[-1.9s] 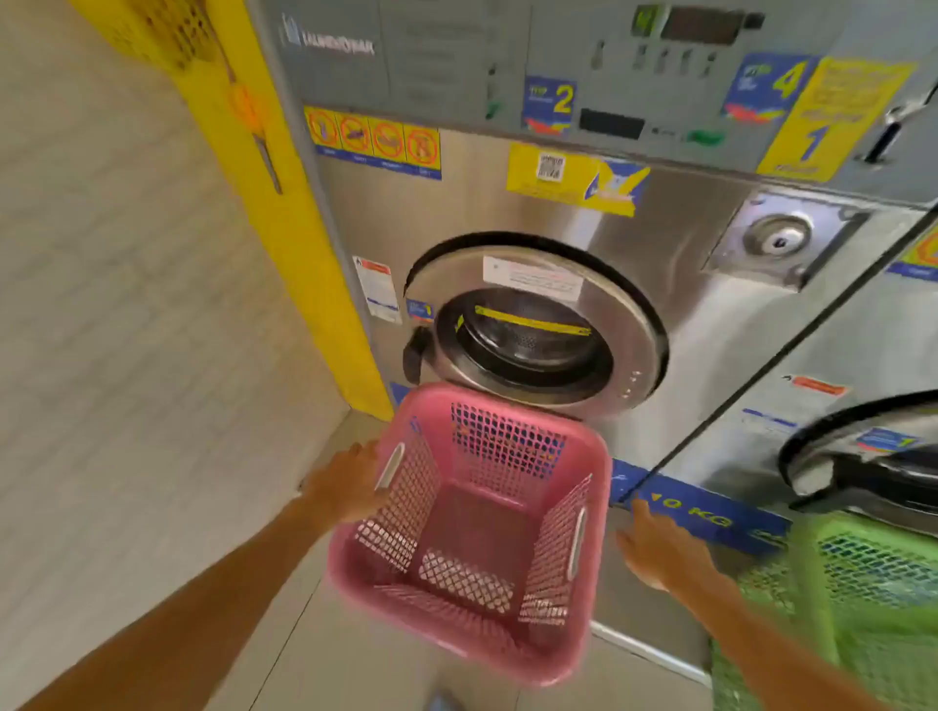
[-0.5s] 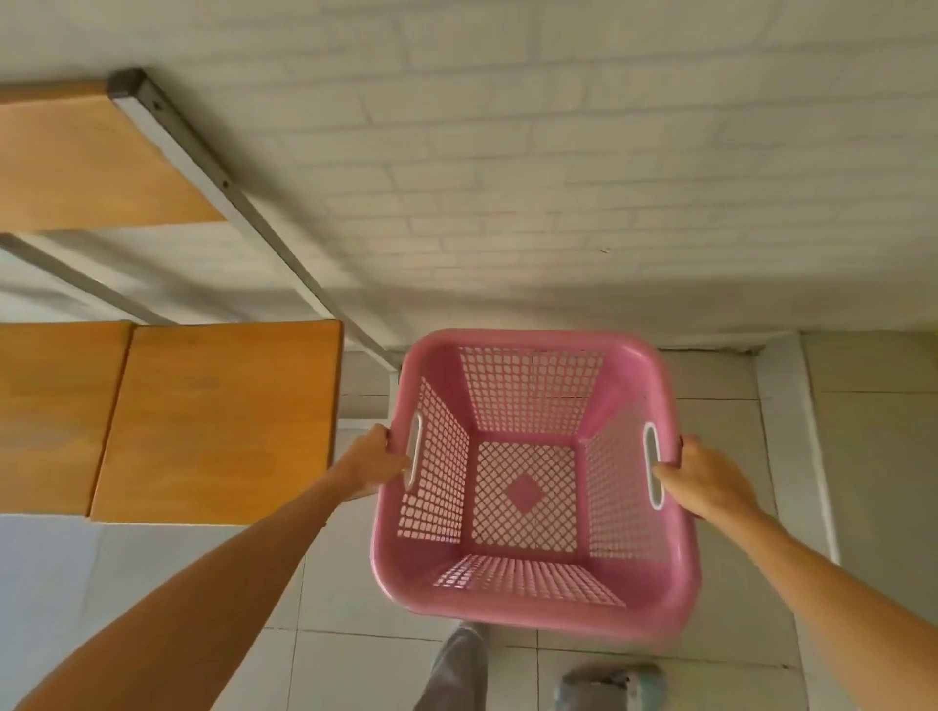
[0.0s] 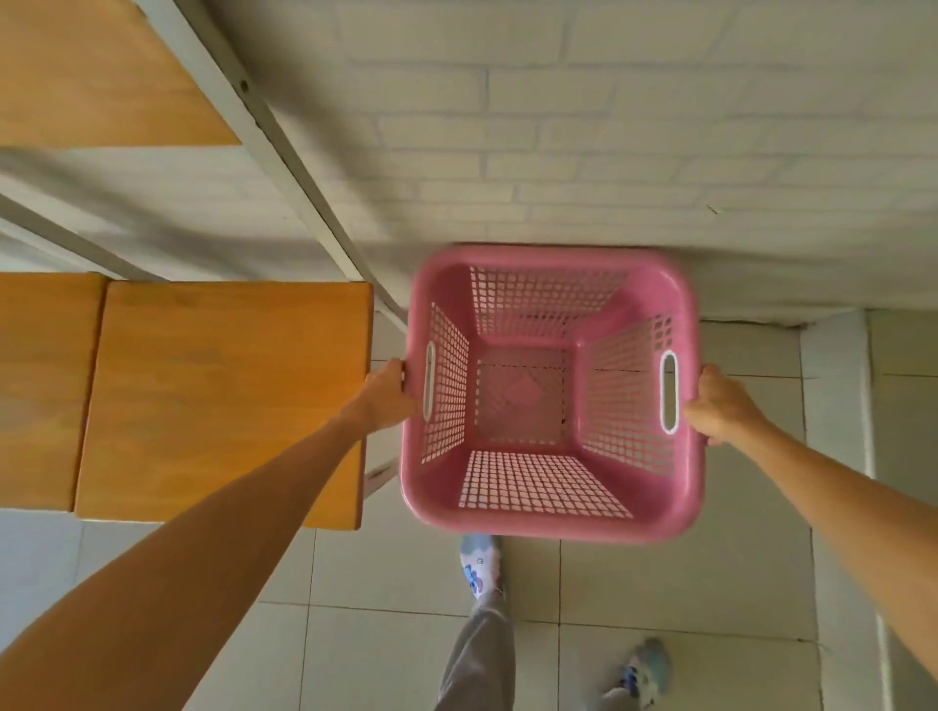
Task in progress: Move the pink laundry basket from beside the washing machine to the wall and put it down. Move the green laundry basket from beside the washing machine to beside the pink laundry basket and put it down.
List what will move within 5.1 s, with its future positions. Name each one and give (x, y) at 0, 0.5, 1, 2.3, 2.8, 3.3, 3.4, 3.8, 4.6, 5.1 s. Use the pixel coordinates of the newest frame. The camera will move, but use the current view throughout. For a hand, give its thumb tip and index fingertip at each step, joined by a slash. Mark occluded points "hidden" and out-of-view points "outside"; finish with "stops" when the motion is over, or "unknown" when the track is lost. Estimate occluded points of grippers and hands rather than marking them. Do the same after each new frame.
pink laundry basket: (545, 393) (517, 405) stops
green laundry basket: outside outside outside outside outside outside outside outside outside (898, 398)
left hand: (421, 403)/(412, 378) (526, 428)/(496, 355) unknown
right hand: (698, 414)/(694, 391) (820, 445)/(832, 440) unknown

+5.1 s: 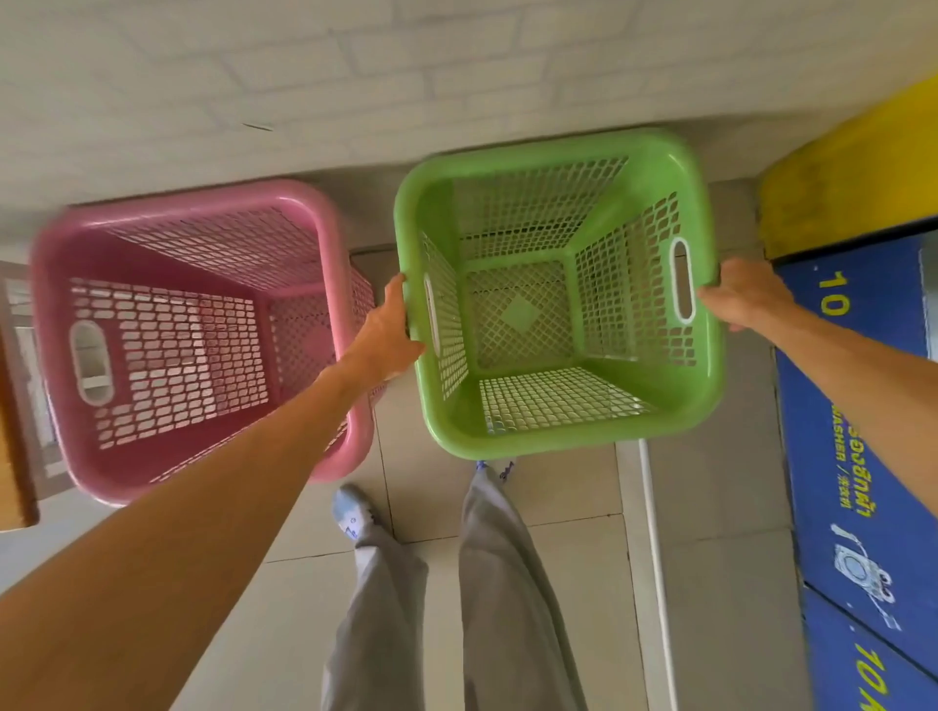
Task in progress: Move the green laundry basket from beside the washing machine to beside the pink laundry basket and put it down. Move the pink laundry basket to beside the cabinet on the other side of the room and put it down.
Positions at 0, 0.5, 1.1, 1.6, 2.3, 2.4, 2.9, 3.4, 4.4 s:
pink laundry basket: (205, 340) (205, 340) (262, 346) (140, 423) outside outside outside outside outside
green laundry basket: (554, 296) (467, 361) stops
left hand: (420, 348)/(406, 273) (296, 353)/(270, 294) (70, 362)/(25, 319) outside unknown
right hand: (710, 295)/(711, 303) (529, 276)/(561, 252) (318, 323)/(352, 319) (136, 323)/(212, 277) unknown

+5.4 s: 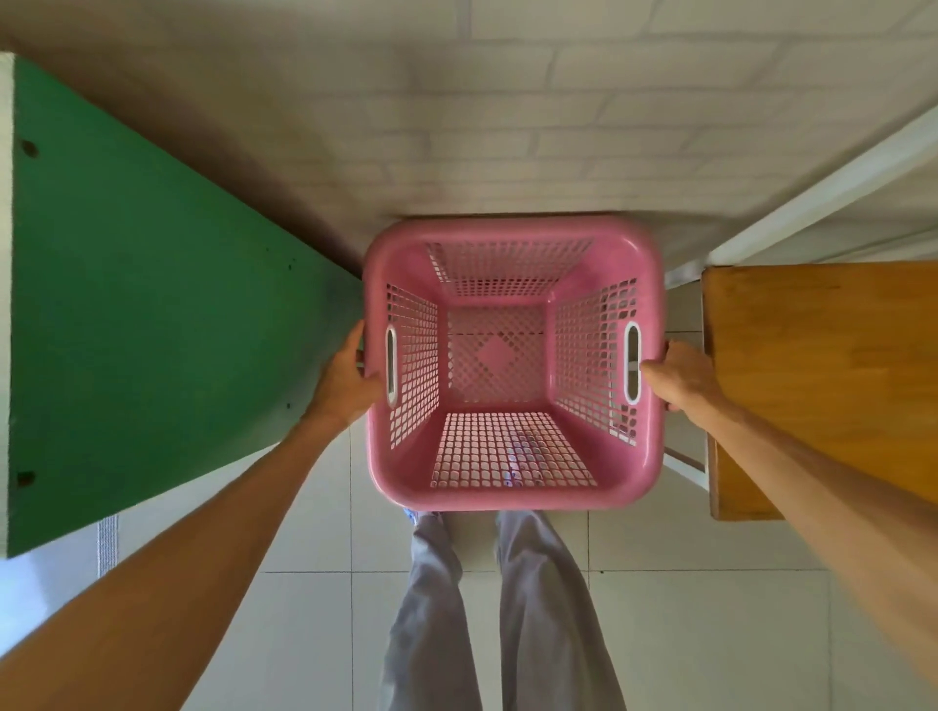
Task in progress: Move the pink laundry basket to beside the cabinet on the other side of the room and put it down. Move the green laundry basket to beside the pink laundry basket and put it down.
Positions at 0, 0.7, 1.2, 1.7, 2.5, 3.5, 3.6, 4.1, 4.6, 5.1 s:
left hand: (388, 372)/(381, 321) (407, 422)/(337, 307) unknown
right hand: (641, 369)/(643, 376) (714, 374)/(701, 393) unknown

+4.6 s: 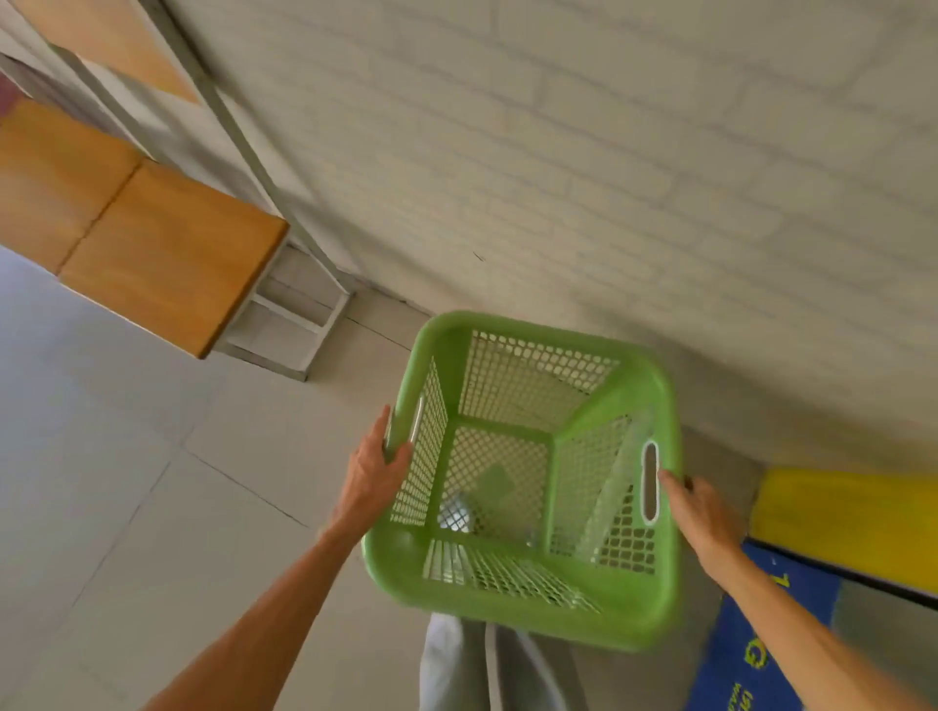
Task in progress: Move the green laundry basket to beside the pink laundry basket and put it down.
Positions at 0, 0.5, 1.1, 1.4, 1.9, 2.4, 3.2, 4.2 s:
green laundry basket: (525, 481) (250, 548) outside outside outside outside outside outside
left hand: (410, 443)/(389, 406) outside outside outside outside outside outside outside
right hand: (662, 471)/(661, 495) (271, 436)/(314, 421) outside outside outside outside outside outside

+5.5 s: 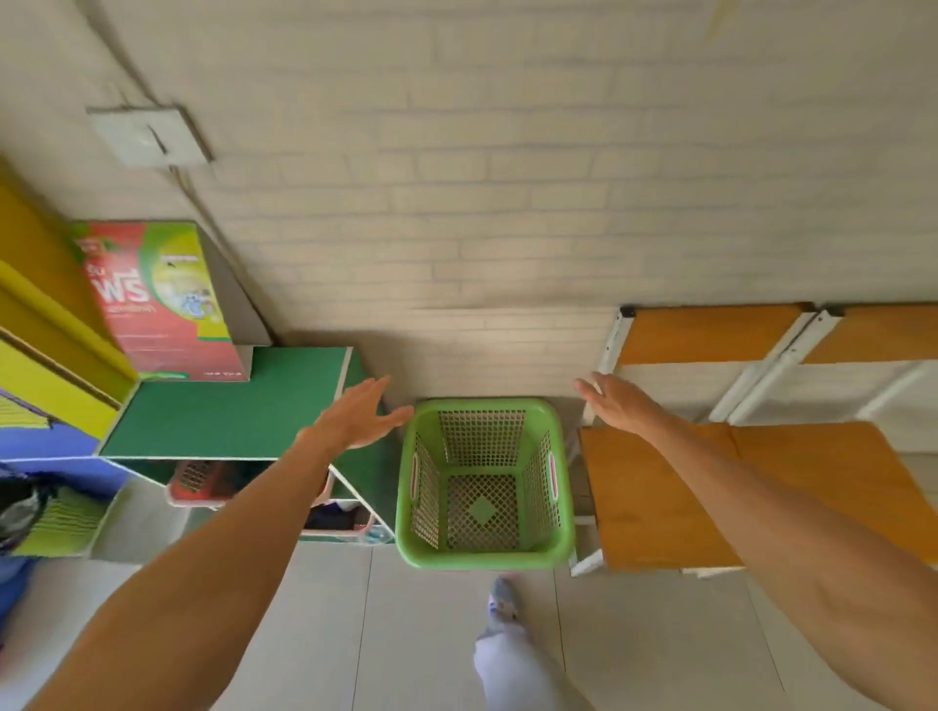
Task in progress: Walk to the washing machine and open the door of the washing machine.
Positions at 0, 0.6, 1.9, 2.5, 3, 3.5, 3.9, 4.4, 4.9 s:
left hand: (412, 410)/(385, 375) (729, 525)/(701, 445) outside outside outside outside outside outside outside
right hand: (577, 382)/(598, 380) outside outside outside outside outside outside outside unknown

